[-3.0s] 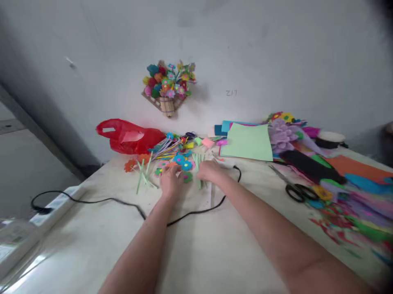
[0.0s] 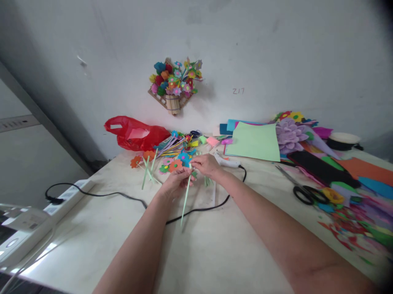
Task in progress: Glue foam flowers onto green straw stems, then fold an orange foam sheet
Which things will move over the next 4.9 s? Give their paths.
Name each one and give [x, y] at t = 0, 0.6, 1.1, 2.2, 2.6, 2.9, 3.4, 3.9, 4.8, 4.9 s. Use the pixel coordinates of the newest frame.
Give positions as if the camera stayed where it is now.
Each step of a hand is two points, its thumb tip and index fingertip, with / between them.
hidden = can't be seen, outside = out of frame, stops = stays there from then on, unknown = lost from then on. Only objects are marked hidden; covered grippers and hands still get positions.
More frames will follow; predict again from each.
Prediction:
white hot glue gun: [223, 162] [221, 161] [219, 161] [206, 148] [205, 148] [205, 148] [205, 148] [205, 148] [215, 154] [216, 156]
left hand: [192, 171]/[191, 172] [191, 169]/[190, 167] [189, 167]/[187, 164] [188, 168]/[187, 169] [189, 168]/[187, 169] [189, 168]/[187, 169] [189, 168]/[187, 169] [189, 168]/[187, 168] [185, 166]/[184, 166] [185, 165]/[183, 166]
right hand: [192, 163]/[188, 165] [208, 158]/[205, 156] [224, 165]/[224, 161] [201, 157]/[207, 160] [200, 158]/[206, 159] [200, 158]/[207, 159] [200, 158]/[209, 159] [201, 157]/[210, 159] [219, 159]/[220, 154] [222, 162]/[222, 156]

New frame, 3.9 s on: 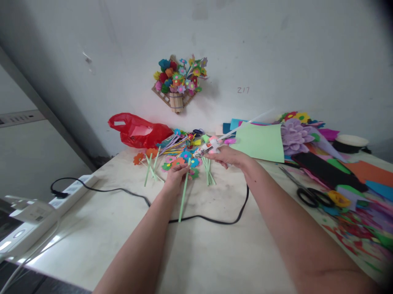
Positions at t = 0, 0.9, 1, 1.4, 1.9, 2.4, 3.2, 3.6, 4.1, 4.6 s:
white hot glue gun: [211, 146] [219, 153] [220, 155] [222, 161] [230, 163] stops
green foam flower: [194, 173] [194, 173] [194, 173] [194, 173] [194, 173] [192, 172] [191, 167] [197, 155] [196, 153] [194, 154]
left hand: [191, 166]/[190, 167] [188, 164]/[186, 164] [188, 164]/[186, 164] [188, 164]/[186, 164] [186, 163]/[185, 164] [185, 162]/[183, 163] [186, 162]/[182, 163] [190, 164]/[188, 165] [194, 165]/[191, 168] [194, 166]/[191, 168]
right hand: [204, 156]/[213, 158] [222, 158]/[223, 153] [225, 161]/[225, 155] [229, 162]/[226, 156] [198, 175]/[196, 174] [196, 171]/[194, 173] [192, 166]/[199, 170] [198, 156]/[204, 159] [200, 155]/[201, 157] [198, 157]/[195, 156]

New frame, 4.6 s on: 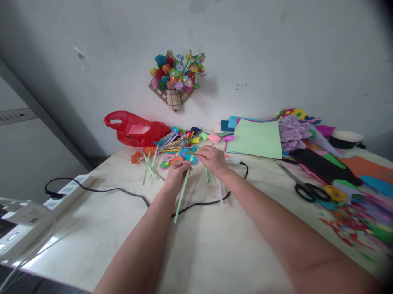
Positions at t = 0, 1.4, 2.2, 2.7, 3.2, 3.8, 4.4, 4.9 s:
right hand: [196, 155]/[193, 154] [198, 157]/[190, 155] [195, 157]/[189, 156] [196, 158]/[188, 152] [199, 157]/[188, 148] [194, 158]/[188, 153] [192, 159]/[193, 162] [192, 158]/[196, 162]

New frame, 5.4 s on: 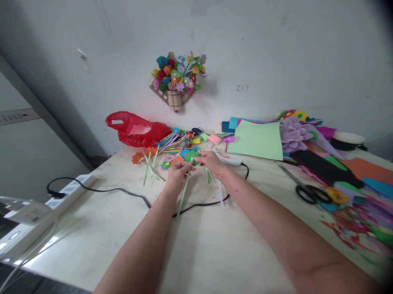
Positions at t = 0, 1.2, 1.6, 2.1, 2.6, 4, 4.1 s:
green straw stem: [185, 188] [185, 188] [185, 188] [186, 186] [185, 185] [180, 151] [170, 155]
green foam flower: [192, 156] [192, 157] [193, 157] [192, 153] [190, 150] [179, 131] [165, 131]
left hand: [194, 162]/[191, 167] [194, 163]/[192, 167] [194, 164]/[192, 167] [193, 164]/[191, 168] [192, 163]/[190, 167] [183, 158]/[182, 161] [174, 156]/[173, 158]
right hand: [194, 158]/[198, 162] [194, 159]/[201, 163] [195, 159]/[200, 162] [197, 152]/[194, 147] [196, 156]/[189, 153] [185, 175]/[185, 180] [184, 177]/[185, 182]

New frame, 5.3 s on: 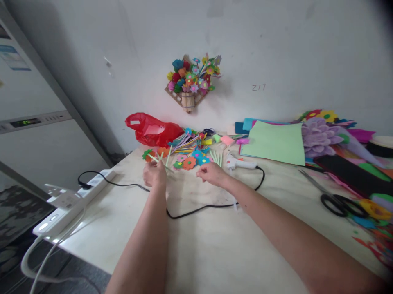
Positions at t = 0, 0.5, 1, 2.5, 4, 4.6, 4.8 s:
orange foam flower: [189, 163] [189, 163] [191, 163] [203, 161] [209, 168] stops
left hand: [161, 160]/[158, 164] [183, 161]/[182, 163] [191, 171]/[193, 164] [198, 164]/[196, 163] [195, 167]/[196, 161] [191, 157]/[192, 159] [192, 158]/[194, 161]
right hand: [198, 174]/[199, 179] [205, 168]/[204, 171] [209, 170]/[205, 167] [206, 161]/[205, 159] unknown

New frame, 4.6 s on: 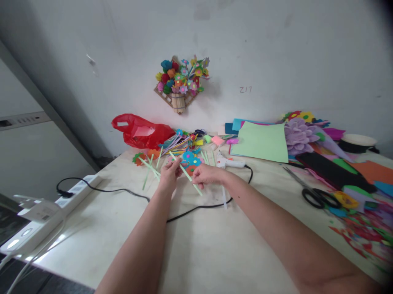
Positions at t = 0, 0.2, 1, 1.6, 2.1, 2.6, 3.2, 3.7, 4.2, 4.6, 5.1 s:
white hot glue gun: [227, 162] [227, 162] [227, 162] [227, 162] [227, 162] [224, 162] [223, 152] [220, 147] stops
green straw stem: [187, 175] [184, 180] [186, 198] [192, 201] [185, 195] [189, 192] stops
left hand: [181, 158]/[183, 160] [182, 160]/[185, 162] [198, 170]/[199, 174] [199, 169]/[198, 173] [194, 167]/[193, 169] [193, 167]/[191, 168] [194, 168]/[193, 167] stops
right hand: [194, 183]/[197, 186] [192, 178]/[195, 183] [195, 163]/[199, 166] [197, 164]/[198, 167] [202, 155]/[203, 159] [230, 164]/[229, 161] [225, 155]/[227, 152] [210, 155]/[219, 157] [209, 156]/[215, 159] stops

